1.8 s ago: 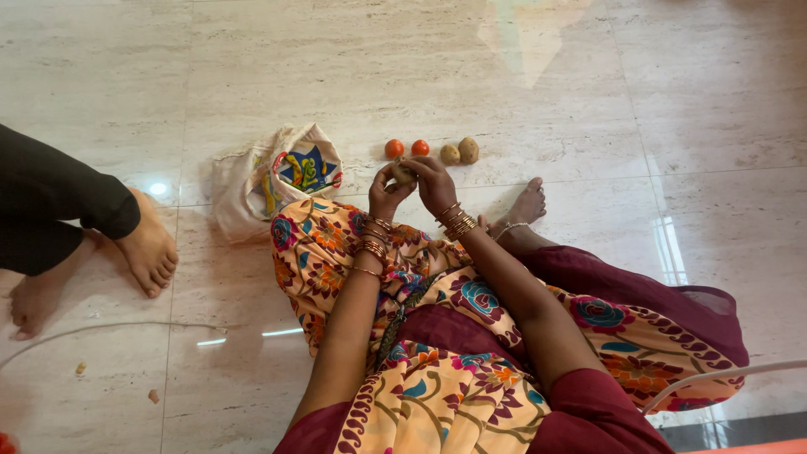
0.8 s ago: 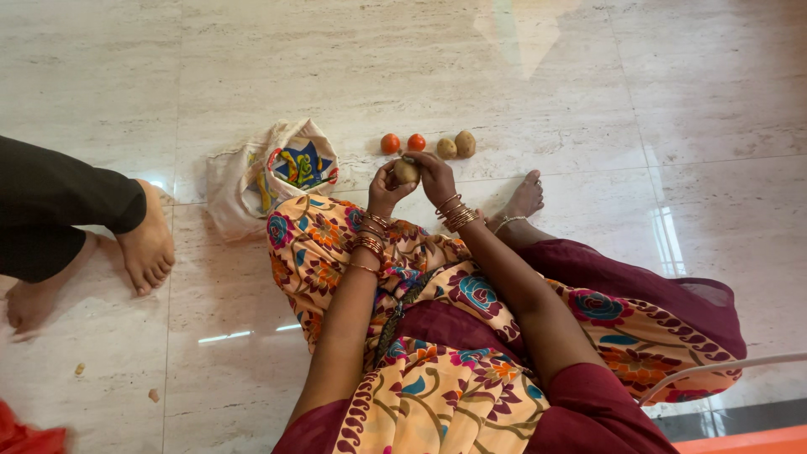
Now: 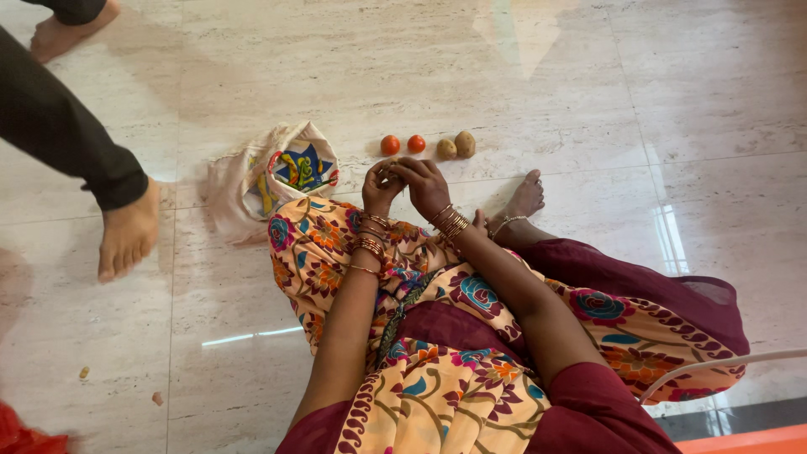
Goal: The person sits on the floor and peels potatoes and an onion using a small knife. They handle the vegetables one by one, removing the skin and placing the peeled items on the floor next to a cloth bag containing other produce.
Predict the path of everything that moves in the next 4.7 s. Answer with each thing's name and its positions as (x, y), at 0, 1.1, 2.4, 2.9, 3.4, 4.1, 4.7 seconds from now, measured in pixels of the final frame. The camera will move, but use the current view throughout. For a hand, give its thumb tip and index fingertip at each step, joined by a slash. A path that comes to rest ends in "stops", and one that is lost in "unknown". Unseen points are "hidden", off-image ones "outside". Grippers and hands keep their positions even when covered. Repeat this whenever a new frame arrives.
brown potato: (387, 173) (386, 173) (412, 173) (386, 169) (409, 170) (399, 172) (392, 174)
small dark green scrubbing cloth: (388, 168) (391, 168) (415, 158) (414, 158) (413, 159) (403, 166) (394, 167)
left hand: (403, 177)/(388, 159) (403, 178)/(385, 163) (417, 185)/(408, 160) (395, 171)/(381, 157) (414, 180)/(404, 162) (403, 178)/(394, 162) (404, 179)/(386, 161)
right hand: (407, 177)/(394, 166) (410, 178)/(395, 165) (426, 167)/(418, 155) (404, 180)/(391, 168) (426, 167)/(417, 154) (416, 170)/(403, 159) (411, 176)/(399, 163)

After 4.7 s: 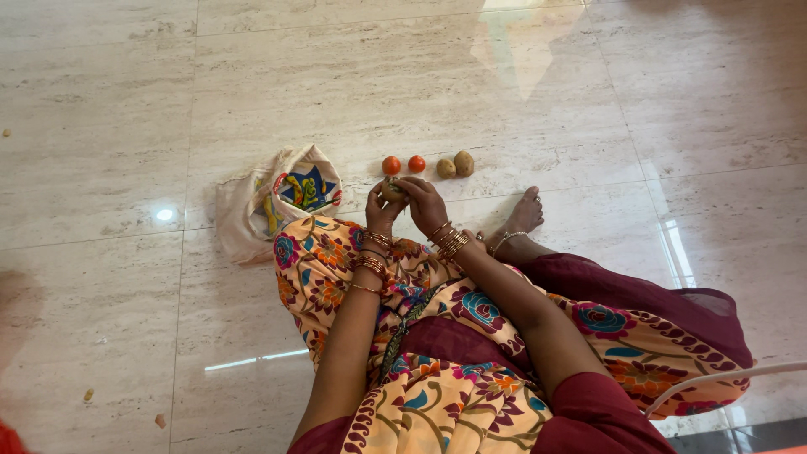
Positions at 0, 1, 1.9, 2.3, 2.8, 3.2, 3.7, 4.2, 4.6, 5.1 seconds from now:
small dark green scrubbing cloth: (393, 185) (407, 180) (411, 177) (388, 187) (406, 180) (395, 182) (401, 185) (411, 181) (396, 189) (410, 182)
left hand: (403, 198)/(386, 181) (403, 192)/(400, 186) (404, 197)/(403, 184) (395, 194)/(396, 187) (400, 197)/(397, 181) (399, 199)/(395, 181) (400, 198)/(388, 181) (412, 204)/(401, 184) (396, 194)/(381, 179) (413, 207)/(401, 185)
right hand: (409, 194)/(398, 182) (418, 187)/(407, 174) (417, 187)/(414, 172) (405, 197)/(395, 185) (414, 190)/(409, 175) (410, 198)/(400, 183) (412, 194)/(404, 181) (421, 189)/(412, 176) (408, 192)/(399, 182) (422, 187)/(412, 176)

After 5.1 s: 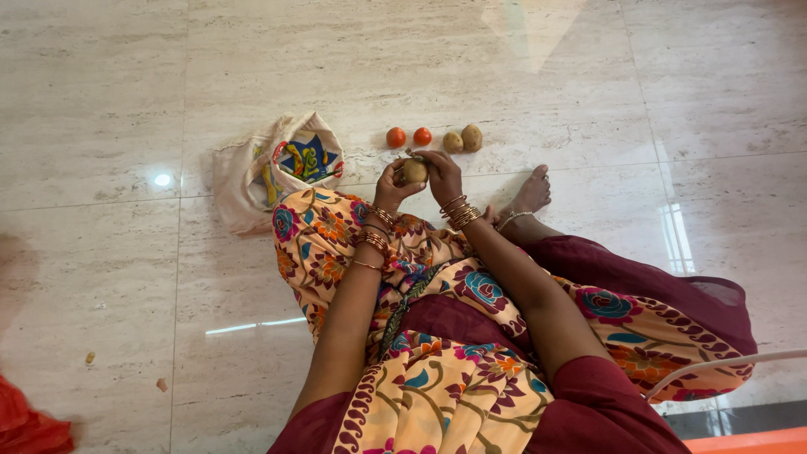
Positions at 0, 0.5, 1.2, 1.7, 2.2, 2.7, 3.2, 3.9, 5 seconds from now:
brown potato: (414, 170) (392, 164) (411, 168) (391, 166) (396, 165) (412, 169) (394, 160) (408, 163) (394, 164)
small dark green scrubbing cloth: (417, 158) (403, 165) (419, 158) (400, 168) (398, 160) (416, 156) (404, 164) (418, 154) (406, 165)
left hand: (420, 184)/(407, 161) (407, 172)/(385, 157) (418, 179)/(404, 161) (403, 170)/(385, 158) (405, 171)/(393, 156) (418, 180)/(411, 159) (403, 169)/(391, 150) (413, 177)/(403, 154) (402, 169)/(391, 153)
right hand: (430, 163)/(420, 151) (415, 171)/(404, 161) (428, 166)/(420, 153) (415, 175)/(402, 165) (415, 171)/(403, 160) (429, 166)/(416, 152) (415, 169)/(403, 157) (427, 164)/(419, 150) (416, 169)/(406, 157)

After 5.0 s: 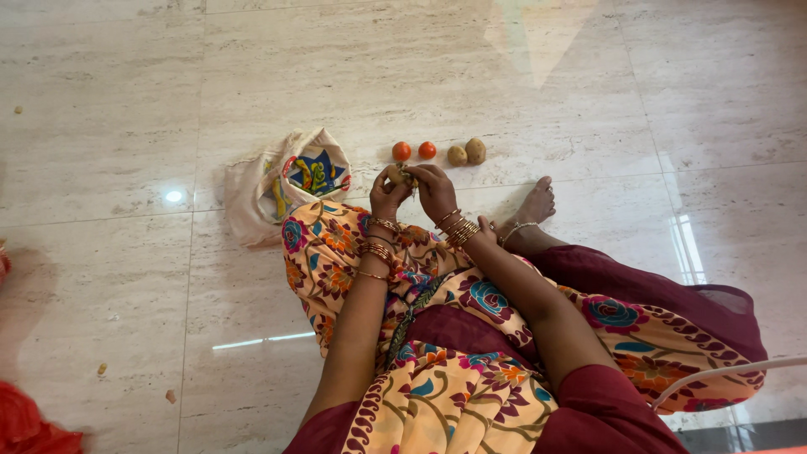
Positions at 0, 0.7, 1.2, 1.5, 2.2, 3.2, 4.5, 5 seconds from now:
small dark green scrubbing cloth: (409, 175) (419, 169) (405, 174) (419, 162) (403, 173) (413, 167) (415, 166) (397, 168)
left hand: (405, 179)/(394, 164) (416, 187)/(407, 170) (397, 176)/(390, 163) (411, 180)/(404, 159) (412, 186)/(396, 162) (414, 187)/(401, 166) (410, 180)/(404, 168) (390, 173)/(384, 161)

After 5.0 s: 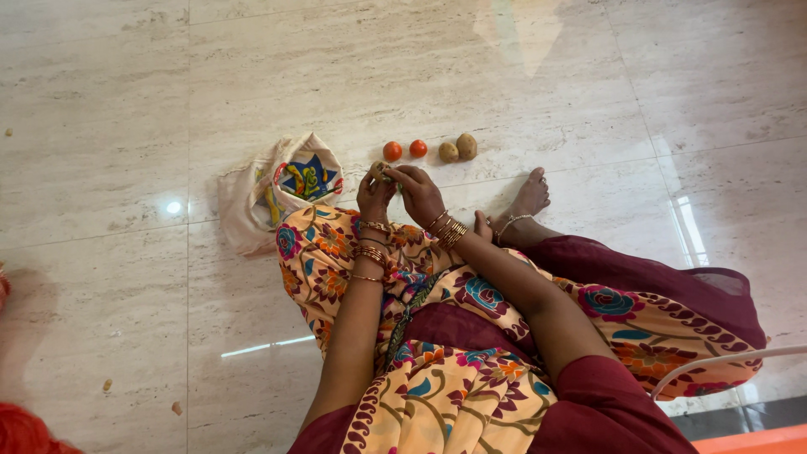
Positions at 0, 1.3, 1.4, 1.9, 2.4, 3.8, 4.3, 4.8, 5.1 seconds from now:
brown potato: (381, 172) (408, 178) (403, 175) (392, 175) (393, 178) (410, 184) (391, 178) (394, 176) (401, 177)
small dark green scrubbing cloth: (390, 170) (416, 167) (412, 164) (401, 175) (399, 177) (414, 175) (404, 179) (403, 171) (410, 168)
left hand: (385, 175)/(378, 164) (412, 189)/(403, 168) (408, 185)/(397, 167) (395, 181)/(388, 168) (400, 182)/(389, 169) (413, 193)/(405, 176) (399, 185)/(383, 174) (394, 179)/(389, 173) (408, 185)/(393, 173)
right hand: (400, 185)/(388, 170) (423, 175)/(414, 162) (420, 175)/(412, 160) (413, 177)/(400, 165) (412, 178)/(401, 168) (425, 177)/(412, 168) (414, 182)/(404, 168) (413, 177)/(404, 162) (419, 179)/(409, 167)

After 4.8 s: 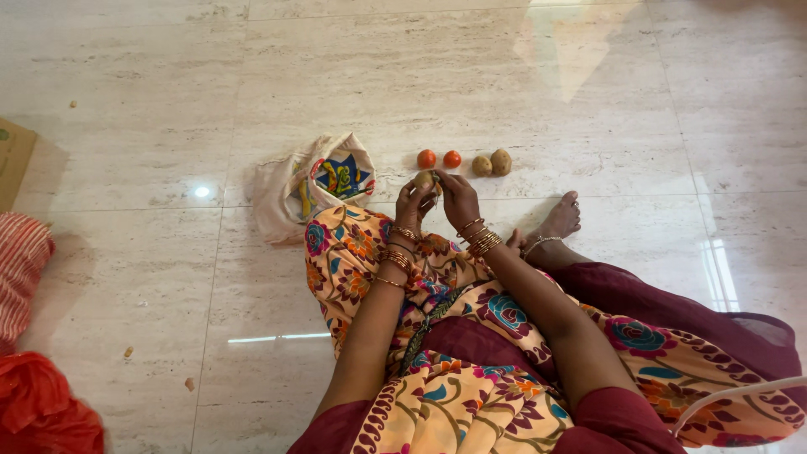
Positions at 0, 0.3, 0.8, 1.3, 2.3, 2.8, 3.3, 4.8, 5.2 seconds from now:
brown potato: (425, 182) (431, 183) (439, 169) (450, 165) (524, 157) (527, 155) (527, 156) (535, 166) (535, 166)
small dark green scrubbing cloth: (435, 178) (441, 175) (450, 168) (459, 169) hidden hidden hidden (465, 161) (462, 171)
white printed cloth bag: (314, 185) (314, 185) (314, 185) (314, 185) (313, 191) (313, 188) (310, 188) (314, 197) (323, 202)
left hand: (424, 185)/(420, 178) (438, 192)/(423, 179) (454, 185)/(432, 159) (456, 185)/(443, 150) (339, 168)/(321, 160) (332, 158)/(327, 156) (329, 150)/(329, 172) (339, 173)/(333, 176) (373, 185)/(367, 180)
right hand: (444, 185)/(438, 169) (449, 187)/(441, 174) (440, 179)/(446, 163) (443, 177)/(453, 159) (521, 158)/(526, 137) (536, 162)/(530, 137) (536, 166)/(532, 136) (471, 164)/(463, 150) (471, 176)/(462, 159)

